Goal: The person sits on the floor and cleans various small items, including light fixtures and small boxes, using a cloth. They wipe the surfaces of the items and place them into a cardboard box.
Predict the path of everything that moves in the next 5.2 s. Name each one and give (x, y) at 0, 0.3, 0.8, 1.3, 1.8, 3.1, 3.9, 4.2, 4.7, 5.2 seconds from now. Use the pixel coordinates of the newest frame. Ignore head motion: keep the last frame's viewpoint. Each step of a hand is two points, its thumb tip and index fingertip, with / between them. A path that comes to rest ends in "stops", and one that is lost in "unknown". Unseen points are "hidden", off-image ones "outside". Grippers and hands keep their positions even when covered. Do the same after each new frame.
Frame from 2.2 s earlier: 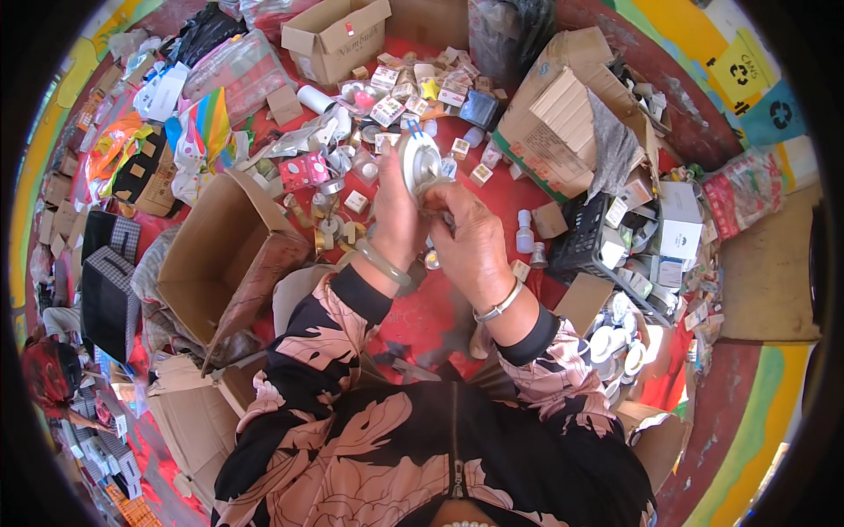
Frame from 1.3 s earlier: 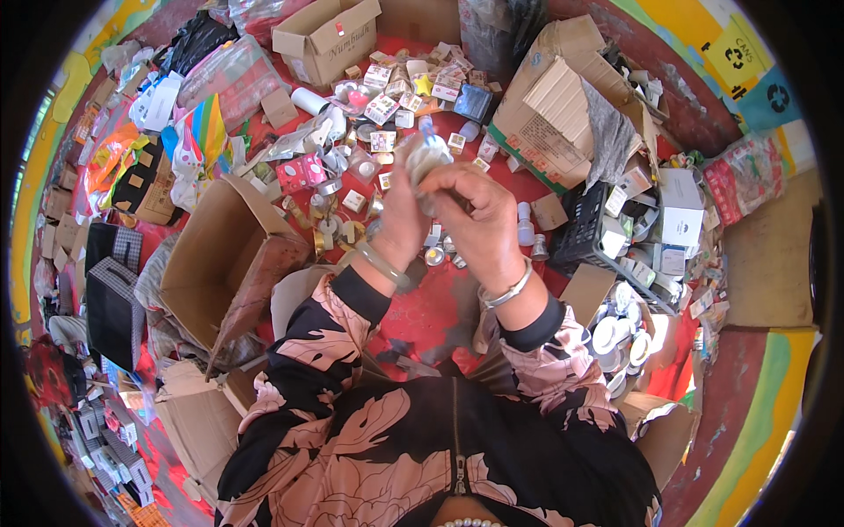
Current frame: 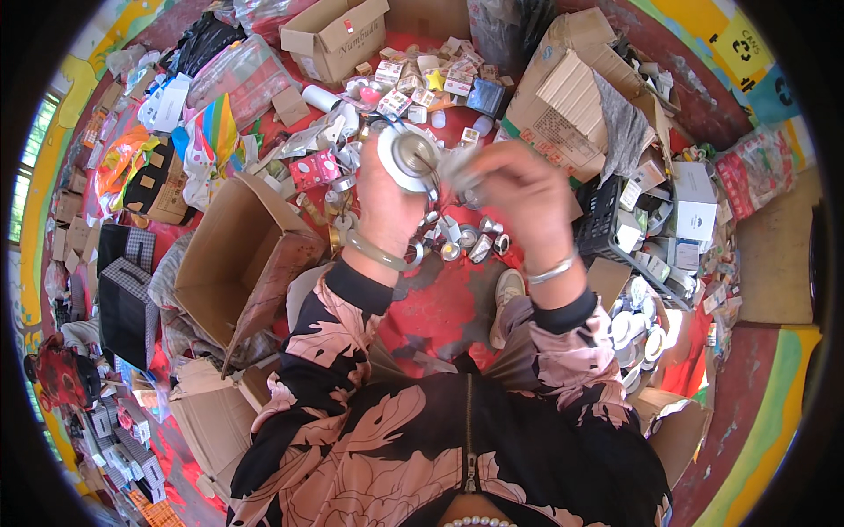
round gold-rimmed white downlight fixture: (409, 155) (379, 138) (418, 152) (446, 171) (464, 190) (465, 199) (389, 133) (375, 134) (460, 194) (443, 166)
small grey-white wiping cloth: (460, 171) (517, 152) (473, 160) (489, 161) hidden (495, 141) (441, 253) (450, 258) (511, 181) (520, 158)
left hand: (374, 133)/(407, 123) (340, 124)/(387, 103) (377, 127)/(421, 111) (449, 172)/(455, 138) (472, 210)/(486, 180) (466, 200)/(476, 171) (363, 124)/(380, 109) (355, 123)/(369, 107) (457, 164)/(470, 152) (462, 173)/(442, 131)
right hand: (488, 179)/(479, 173) (536, 148)/(527, 133) (479, 162)/(480, 142) (491, 170)/(491, 154) (499, 177)/(497, 173) (501, 147)/(505, 139) (419, 235)/(412, 187) (432, 239)/(414, 219) (488, 192)/(482, 160) (540, 150)/(540, 120)

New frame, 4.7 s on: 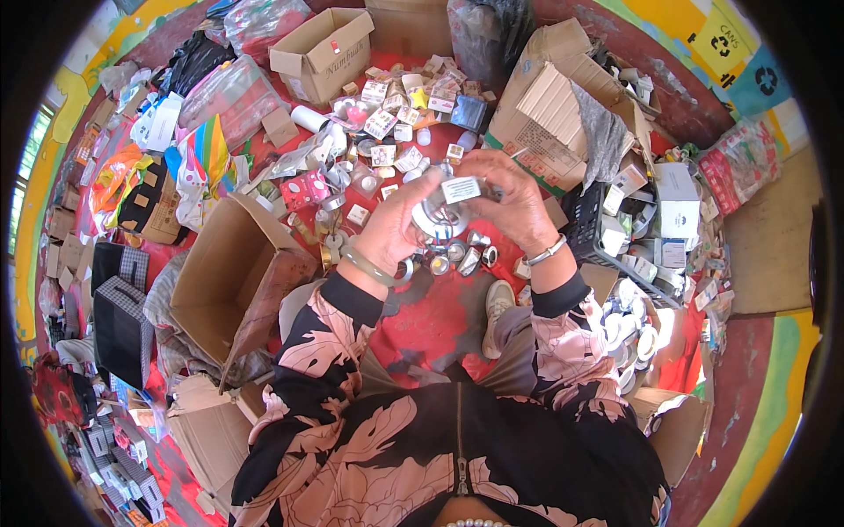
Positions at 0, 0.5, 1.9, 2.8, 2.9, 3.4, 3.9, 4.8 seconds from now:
round gold-rimmed white downlight fixture: (442, 208) (424, 182) (444, 203) (436, 197) (425, 188) (438, 194) (432, 194) (403, 173)
small grey-white wiping cloth: (489, 192) (496, 170) (477, 171) (457, 190) (465, 211) (470, 194) (474, 195) (428, 239)
left hand: (438, 180)/(450, 167) (442, 187)/(422, 149) (460, 208)/(458, 167) (450, 211)/(450, 170) (439, 203)/(437, 160) (455, 210)/(451, 168) (437, 204)/(441, 164) (342, 157)/(408, 131)
right hand: (469, 204)/(461, 174) (515, 161)/(514, 132) (474, 164)/(474, 151) (456, 190)/(454, 178) (457, 200)/(443, 188) (463, 180)/(459, 172) (463, 186)/(452, 174) (426, 238)/(427, 211)

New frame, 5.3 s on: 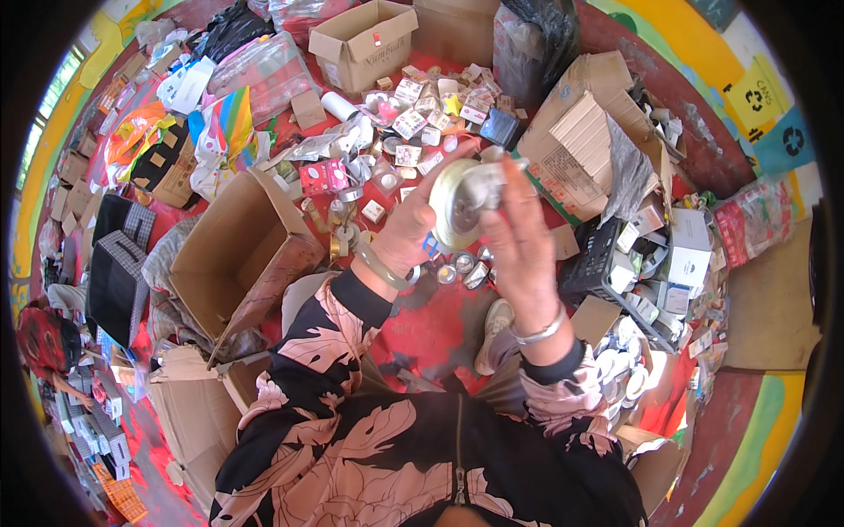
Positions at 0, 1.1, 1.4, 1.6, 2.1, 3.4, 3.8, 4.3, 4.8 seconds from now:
round gold-rimmed white downlight fixture: (458, 204) (462, 193) (454, 195) (419, 176) (480, 293) (643, 463) (611, 432) (644, 371) (649, 353)
small grey-white wiping cloth: (483, 188) (426, 219) (457, 203) (422, 262) (471, 361) (615, 480) (585, 449) (633, 391) hidden
left hand: (419, 213)/(473, 147) (414, 172)/(479, 175) (398, 166)/(456, 164) (369, 153)/(434, 156) (455, 273)/(504, 245) (425, 242)/(450, 236) (440, 260)/(456, 257) (450, 277)/(459, 272) (463, 282)/(469, 279)
right hand: (486, 213)/(502, 165) (442, 249)/(431, 210) (464, 238)/(456, 203) (449, 256)/(434, 245) (498, 315)/(471, 311) (636, 476)/(638, 472) (607, 445)/(605, 441) (643, 384)/(641, 381) (633, 370)/(646, 362)

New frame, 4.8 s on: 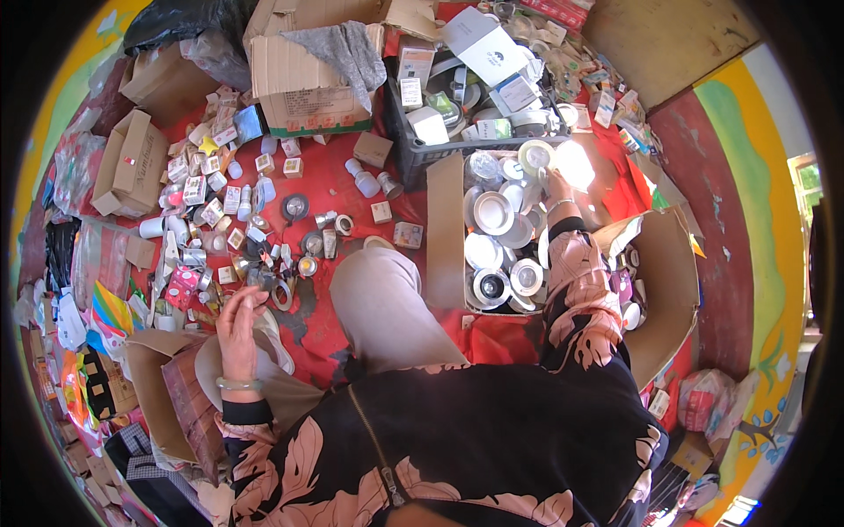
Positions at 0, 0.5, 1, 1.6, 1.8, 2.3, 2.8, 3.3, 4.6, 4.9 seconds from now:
round gold-rimmed white downlight fixture: (537, 157) (529, 159) (527, 166) (510, 168) (506, 165) (504, 166) (530, 140) (567, 110) (220, 468) outside
small grey-white wiping cloth: hidden hidden hidden hidden hidden hidden (536, 181) (567, 162) (260, 480) (257, 445)
left hand: (245, 298)/(254, 289) (246, 302)/(255, 293) (246, 306)/(254, 297) (248, 305)/(256, 296) (248, 308)/(256, 299) (252, 307)/(260, 299) (249, 311)/(255, 302) (251, 310)/(261, 305) (211, 478)/(199, 447) outside
right hand: (535, 184)/(542, 166) (534, 170)/(537, 171) (535, 163)/(538, 161) (527, 170)/(533, 163) (518, 169)/(522, 158) (494, 175)/(519, 155) (519, 145)/(543, 140) (580, 123)/(568, 107) (252, 466)/(183, 451) (231, 444)/(183, 419)

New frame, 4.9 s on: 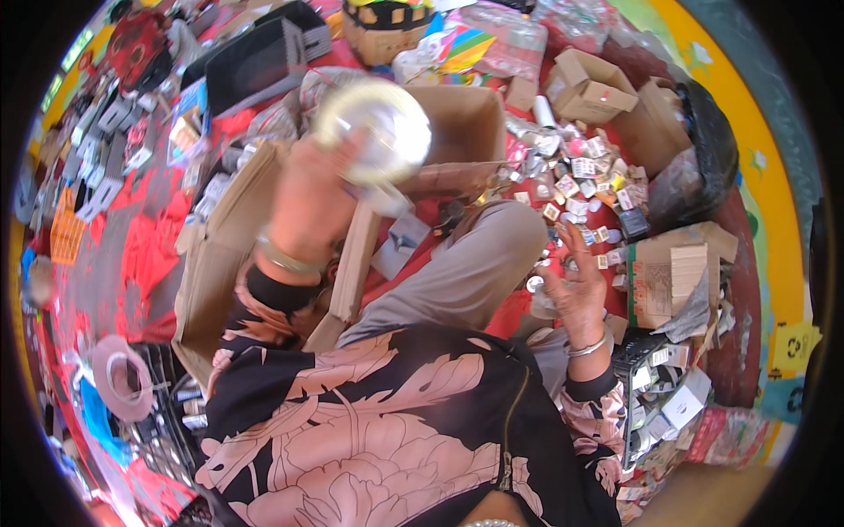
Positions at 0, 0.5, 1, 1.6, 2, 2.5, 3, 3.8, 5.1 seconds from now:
round gold-rimmed white downlight fixture: (373, 132) (277, 210) (320, 171) (610, 261) (636, 256) (620, 240) (621, 255) (655, 278) (622, 231)
small grey-white wiping cloth: (545, 303) (558, 331) (560, 332) (586, 337) (617, 301) (607, 290) (612, 303) (626, 302) (614, 286)
left hand: (357, 142)/(370, 124) (269, 207)/(274, 196) (293, 169)/(320, 149) (608, 249)/(620, 239) (639, 237)/(640, 245) (620, 223)/(625, 230) (626, 236)/(627, 248) (612, 228)/(609, 245) (612, 218)/(617, 222)
right hand: (538, 270)/(569, 226) (583, 286)/(577, 278) (587, 296)/(571, 294) (609, 299)/(598, 283) (640, 266)/(630, 259) (631, 258)/(617, 254) (629, 269)/(616, 267) (653, 292)/(649, 289) (636, 259)/(637, 251)

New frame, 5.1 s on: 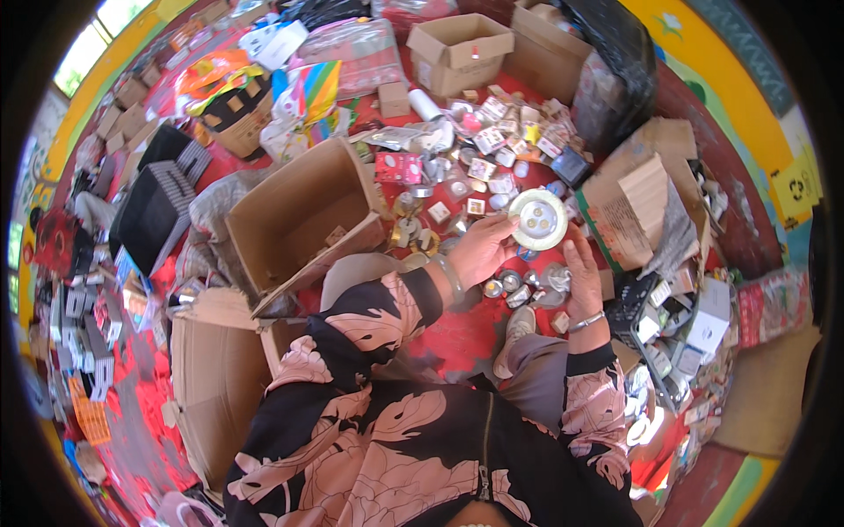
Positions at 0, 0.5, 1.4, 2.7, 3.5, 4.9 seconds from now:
round gold-rimmed white downlight fixture: (537, 219) (426, 146) (150, 256) (159, 277) (148, 295) (198, 317)
small grey-white wiping cloth: (557, 283) (561, 284) (564, 285) (556, 299) (554, 300) (567, 310)
left hand: (512, 216)/(524, 215) (409, 161)/(417, 155) (145, 274)/(149, 265) (155, 283)/(158, 280) (142, 305)/(146, 299) (191, 323)/(192, 326)
right hand: (569, 242)/(570, 225) (579, 240)/(568, 235) (572, 242)/(562, 243) (548, 255)/(544, 261) (544, 261)/(540, 266) (564, 269)/(560, 274)

